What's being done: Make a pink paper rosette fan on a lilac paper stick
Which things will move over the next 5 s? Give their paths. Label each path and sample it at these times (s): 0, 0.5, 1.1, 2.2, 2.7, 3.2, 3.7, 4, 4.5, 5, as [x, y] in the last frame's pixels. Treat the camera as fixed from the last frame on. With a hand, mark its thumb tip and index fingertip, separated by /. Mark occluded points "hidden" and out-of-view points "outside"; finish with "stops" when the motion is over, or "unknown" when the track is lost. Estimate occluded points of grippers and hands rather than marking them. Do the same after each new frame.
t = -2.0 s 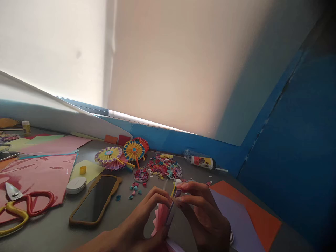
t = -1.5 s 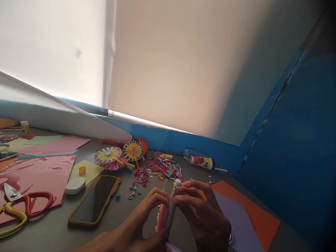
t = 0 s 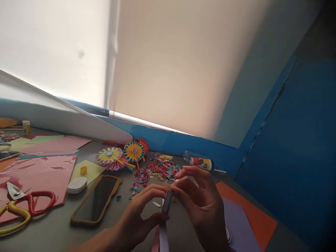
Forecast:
pink pleated paper fan with lilac stick: [162, 231] [168, 227] [179, 231] [188, 231] [186, 211] [183, 212] [183, 214] [183, 210] [174, 195] [152, 221]
white tape backing strip: hidden hidden hidden hidden hidden hidden hidden hidden [184, 197] [172, 175]
left hand: [169, 217]/[171, 200] [157, 186]/[161, 190] [161, 197]/[162, 203] [161, 197]/[160, 202] [158, 198]/[161, 199] [158, 204]/[164, 206] [158, 202]/[162, 205] [157, 200]/[161, 203] [146, 173]/[148, 178] [151, 176]/[153, 182]
right hand: [176, 188]/[186, 170] [167, 196]/[161, 184] [176, 199]/[162, 186] [160, 213]/[154, 190] [177, 208]/[161, 187] [171, 213]/[161, 194] [170, 207]/[161, 191] [169, 208]/[161, 190] [192, 212]/[184, 194] unknown

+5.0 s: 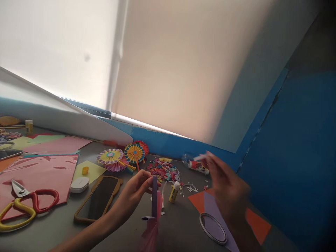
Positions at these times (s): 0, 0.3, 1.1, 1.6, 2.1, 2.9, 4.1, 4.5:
pink pleated paper fan with lilac stick: [154, 218] [154, 219] [147, 222] [148, 222] [155, 218] [151, 216] [151, 205] [155, 203]
white tape backing strip: [173, 176] [168, 168] [161, 166] hidden hidden hidden hidden hidden
left hand: [153, 177]/[155, 183] [154, 179]/[156, 184] [153, 177]/[154, 182] [154, 180]/[154, 183] [154, 181]/[162, 179] [157, 184]/[161, 179] [154, 185]/[158, 179] [151, 177]/[152, 174]

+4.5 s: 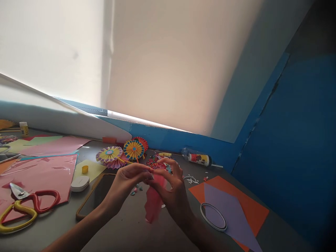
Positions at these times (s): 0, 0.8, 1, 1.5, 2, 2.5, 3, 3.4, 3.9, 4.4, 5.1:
pink pleated paper fan with lilac stick: [154, 197] [178, 200] [175, 196] [174, 197] [180, 196] [178, 195] [180, 198] [179, 197] [180, 199] [179, 200] [183, 211]
left hand: [149, 172]/[151, 169] [156, 193]/[159, 189] [156, 193]/[159, 189] [154, 191]/[159, 191] [157, 193]/[160, 195] [155, 192]/[158, 192] [157, 196]/[161, 195] [154, 191]/[159, 193] [154, 191]/[159, 193] [155, 193]/[159, 194] [158, 197]/[161, 199]
right hand: [149, 179]/[152, 171] [178, 180]/[175, 166] [168, 190]/[161, 186] [168, 190]/[161, 188] [168, 191]/[165, 195] [175, 190]/[174, 193] [179, 194]/[175, 197] [187, 192]/[178, 193] [188, 194]/[177, 194] [190, 196]/[176, 196] [175, 200]/[170, 199]

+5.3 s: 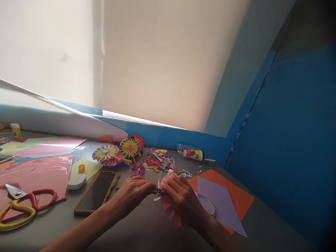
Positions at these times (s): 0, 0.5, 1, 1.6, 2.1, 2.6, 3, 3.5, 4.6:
pink pleated paper fan with lilac stick: [173, 199] [173, 191] [175, 176] [161, 185] [161, 186] [160, 189] [152, 172] [152, 176] [152, 206]
left hand: [154, 192]/[156, 189] [149, 184]/[153, 183] [153, 182]/[151, 180] [156, 181]/[155, 174] [153, 178]/[155, 175] [155, 183]/[151, 176] [150, 172]/[150, 167] [151, 177]/[148, 166] [149, 228]/[161, 220]
right hand: [165, 188]/[162, 190] [168, 182]/[165, 177] [176, 166]/[178, 155] [161, 173]/[160, 163] [162, 168]/[161, 164] [161, 167]/[161, 162] [162, 173]/[162, 164] [160, 175]/[159, 169] [158, 180]/[152, 179]

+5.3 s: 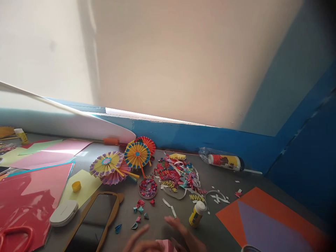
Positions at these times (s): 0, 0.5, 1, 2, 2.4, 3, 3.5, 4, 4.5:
pink pleated paper fan with lilac stick: [164, 246] hidden hidden outside stops
small teal paper flower: hidden hidden hidden [174, 242] [176, 248] [171, 251] outside outside [172, 251]

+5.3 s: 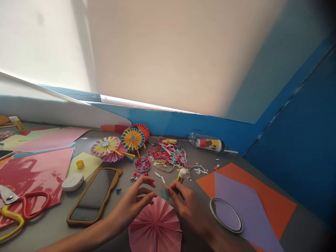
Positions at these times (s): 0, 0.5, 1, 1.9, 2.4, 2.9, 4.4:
thin white tape roll: [226, 215] [223, 210] [202, 228] [152, 204] [154, 197] [154, 195] [217, 216]
small teal paper flower: [165, 194] [184, 203] [184, 203] [184, 203] [184, 203] [184, 203] [164, 222]
left hand: [155, 192]/[155, 185] [150, 186]/[153, 182] [162, 226]/[169, 196] [160, 233]/[166, 240] [154, 216]/[161, 220] [150, 211]/[152, 221] [163, 220]/[165, 216]
right hand: [169, 187]/[171, 199] [204, 208]/[213, 208] [209, 219]/[209, 229] [164, 213]/[163, 203] [168, 212]/[167, 217] [187, 251]/[176, 238] [173, 224]/[173, 184]

